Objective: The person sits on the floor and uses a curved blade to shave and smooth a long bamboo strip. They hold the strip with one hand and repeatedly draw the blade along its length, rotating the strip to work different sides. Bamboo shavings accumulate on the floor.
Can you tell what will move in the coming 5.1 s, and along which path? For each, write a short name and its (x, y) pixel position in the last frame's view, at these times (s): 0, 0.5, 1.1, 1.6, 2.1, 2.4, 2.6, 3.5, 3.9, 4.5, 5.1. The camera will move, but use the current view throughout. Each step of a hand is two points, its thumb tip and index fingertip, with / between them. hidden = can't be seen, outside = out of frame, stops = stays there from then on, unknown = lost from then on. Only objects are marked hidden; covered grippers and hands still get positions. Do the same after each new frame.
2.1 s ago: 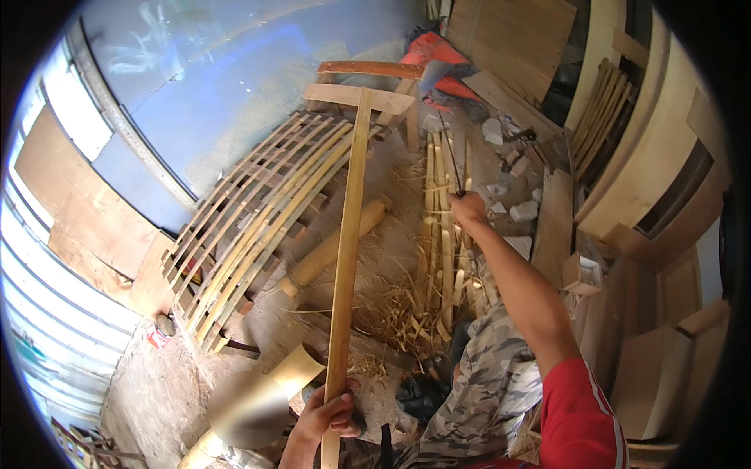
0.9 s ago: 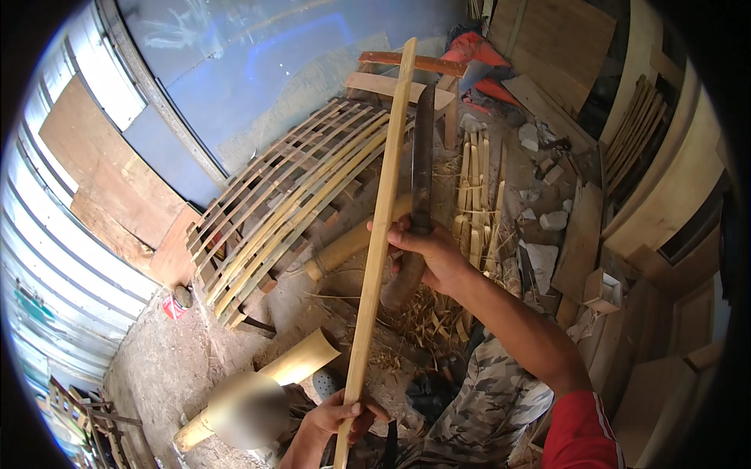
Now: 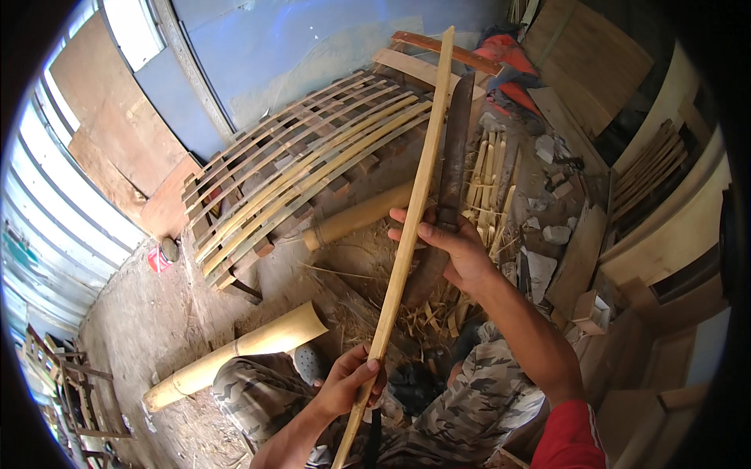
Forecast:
long flat bamboo strip: (401, 267) (408, 280) (377, 292) (370, 291) (368, 289) (359, 290) (362, 291) (357, 282) (364, 288) (358, 281) (397, 258)
curved machete with wooden handle: (453, 176) (464, 175) (368, 238) (364, 330) (364, 319) (362, 337) (362, 314) (360, 335) (386, 234) (373, 316) (458, 155)
left hand: (373, 359)/(380, 365) (376, 373)/(391, 381) (384, 373)/(380, 349) (383, 370)/(378, 348) (381, 369)/(374, 342) (375, 362)/(367, 336) (374, 361)/(367, 333) (373, 360)/(368, 337) (373, 363)/(367, 337) (370, 364)/(364, 338) (375, 380)/(372, 351)
right hand: (424, 226)/(418, 215) (436, 215)/(434, 208) (419, 281)/(446, 271) (403, 343)/(437, 319) (406, 331)/(443, 312) (403, 341)/(439, 321) (406, 329)/(441, 310) (403, 329)/(439, 307) (419, 270)/(452, 266) (414, 295)/(446, 279) (480, 188)/(499, 203)

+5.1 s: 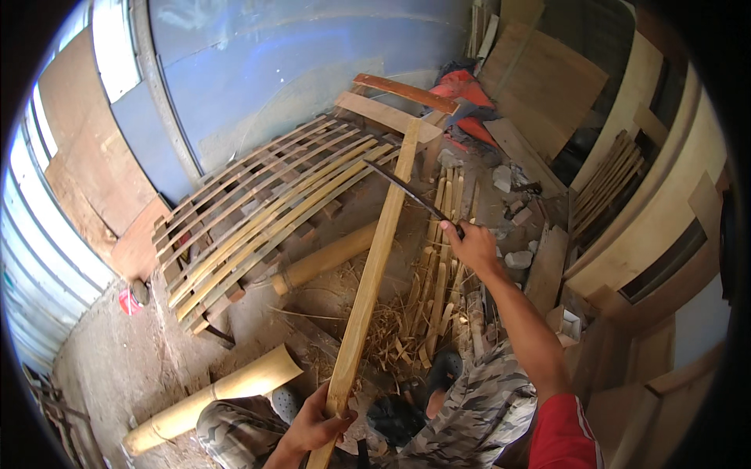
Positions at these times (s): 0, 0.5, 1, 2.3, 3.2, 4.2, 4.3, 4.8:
long flat bamboo strip: (366, 299) (384, 281) (377, 279) (409, 307) (346, 290) (338, 300) (335, 295) (331, 299)
curved machete with wooden handle: (418, 198) (452, 198) (485, 182) (493, 186) (331, 332) (329, 287) (324, 342) (319, 333)
left hand: (357, 413)/(350, 386) (352, 429)/(345, 402) (356, 382)/(352, 369) (379, 401)/(393, 397) (367, 378)/(351, 333) (362, 372)/(344, 328) (364, 372)/(345, 329) (358, 362)/(342, 331)
right hand: (440, 227)/(459, 239) (468, 220)/(479, 229) (474, 208)/(475, 230) (448, 217)/(461, 221) (392, 331)/(396, 319) (385, 306)/(386, 295) (379, 312)/(378, 301) (371, 316)/(376, 305)

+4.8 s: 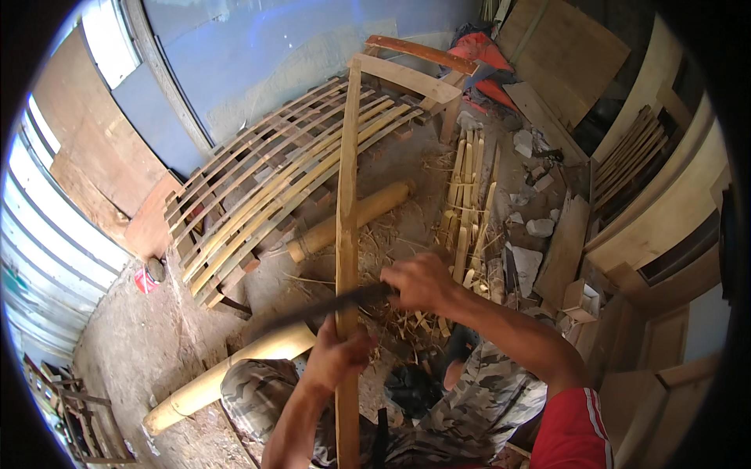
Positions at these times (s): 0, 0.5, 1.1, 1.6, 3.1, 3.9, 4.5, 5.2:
long flat bamboo strip: (346, 267) (342, 268) (354, 278) (363, 269) (363, 260) (382, 254) (357, 245) (350, 252)
curved machete with wooden handle: (334, 304) (331, 301) (346, 241) (378, 198) (351, 253) (420, 145) (340, 305) (342, 261)
left hand: (375, 335)/(358, 302) (370, 334)/(353, 303) (370, 323)/(355, 291) (375, 335)/(358, 296) (380, 342)/(358, 296) (383, 350)/(370, 304) (365, 336)/(354, 302) (355, 326)/(346, 294)
right hand: (390, 285)/(394, 273) (385, 287)/(389, 272) (385, 260)/(392, 249) (403, 248)/(410, 239) (399, 245)/(400, 231) (450, 189)/(456, 186) (404, 288)/(403, 275) (396, 270)/(400, 255)

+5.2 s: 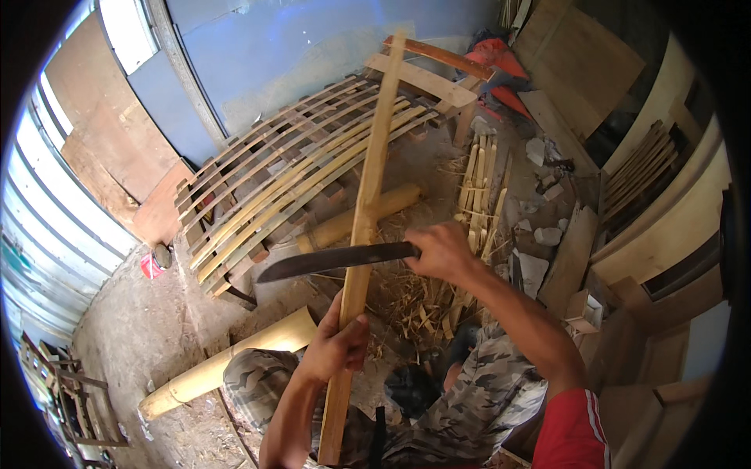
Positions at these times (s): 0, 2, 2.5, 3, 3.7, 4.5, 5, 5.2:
long flat bamboo strip: (361, 246) (376, 255) (362, 257) (356, 268) (365, 259) (368, 260) (383, 254) (390, 252)
curved machete with wooden handle: (352, 256) (350, 271) (339, 272) (347, 252) (345, 264) (456, 148) (419, 170) (436, 154)
left hand: (363, 321)/(354, 288) (382, 321)/(384, 303) (378, 326)/(366, 293) (378, 326)/(362, 291) (381, 331)/(364, 292) (379, 329)/(369, 295) (382, 315)/(384, 295) (388, 318)/(397, 312)
right hand: (405, 267)/(410, 252) (402, 280)/(417, 271) (400, 276)/(402, 262) (400, 264)/(404, 251) (396, 271)/(402, 259) (449, 194)/(460, 210) (384, 242)/(406, 243) (393, 227)/(417, 234)

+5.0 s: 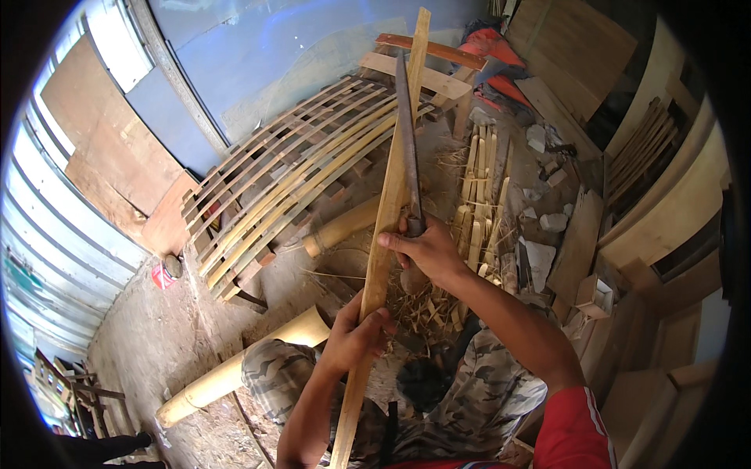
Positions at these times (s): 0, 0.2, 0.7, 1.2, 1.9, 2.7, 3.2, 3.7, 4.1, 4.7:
long flat bamboo strip: (381, 249) (389, 247) (367, 252) (366, 262) (366, 266) (376, 267) (387, 264) (399, 260) (392, 251) (373, 250)
curved machete with wooden handle: (411, 164) (426, 147) (347, 273) (356, 257) (374, 229) (378, 213) (390, 243) (422, 192) (393, 210) (373, 236)
left hand: (383, 308)/(385, 289) (389, 312)/(400, 305) (381, 311)/(380, 298) (383, 314)/(377, 293) (381, 314)/(376, 289) (384, 316)/(378, 299) (391, 323)/(380, 304) (396, 331)/(387, 306) (391, 328)/(383, 310) (383, 316)/(377, 299)
right hand: (381, 237)/(404, 237) (389, 222)/(414, 227) (399, 281)/(410, 268) (415, 278)/(416, 264) (420, 251)/(429, 240) (422, 232)/(428, 224) (430, 230)/(433, 220) (452, 207)/(458, 199) (440, 229)/(444, 219) (422, 238)/(428, 230)

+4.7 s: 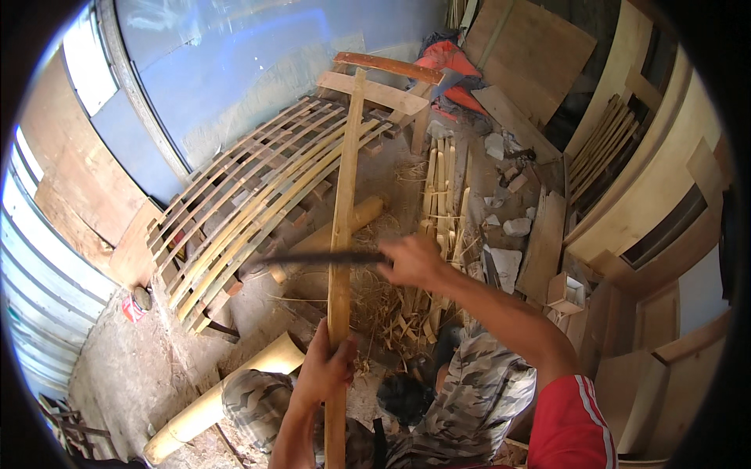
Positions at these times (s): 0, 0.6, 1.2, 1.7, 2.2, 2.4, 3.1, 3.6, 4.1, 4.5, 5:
long flat bamboo strip: (339, 272) (353, 271) (383, 275) (366, 261) (374, 268) (379, 278) (383, 275) (350, 279) (350, 280) (339, 277) (339, 279)
curved machete with wooden handle: (338, 258) (367, 209) (437, 164) (402, 163) (412, 153) (418, 154) (430, 148) (338, 272) (338, 311) (326, 277) (332, 260)
left hand: (356, 337)/(348, 320) (364, 346)/(357, 332) (378, 363)/(369, 346) (364, 347)/(356, 329) (367, 346)/(355, 322) (371, 352)/(355, 324) (377, 350)/(378, 352) (367, 355)/(360, 342) (360, 371)/(358, 356) (356, 361)/(349, 345) (356, 363)/(351, 350)
right hand: (386, 256)/(392, 247) (398, 223)/(405, 218) (433, 200)/(443, 213) (409, 196)/(423, 209) (390, 196)/(395, 209) (397, 196)/(395, 202) (409, 197)/(411, 205) (399, 283)/(404, 269) (395, 286)/(391, 277) (387, 280)/(381, 264) (384, 260)/(380, 252)

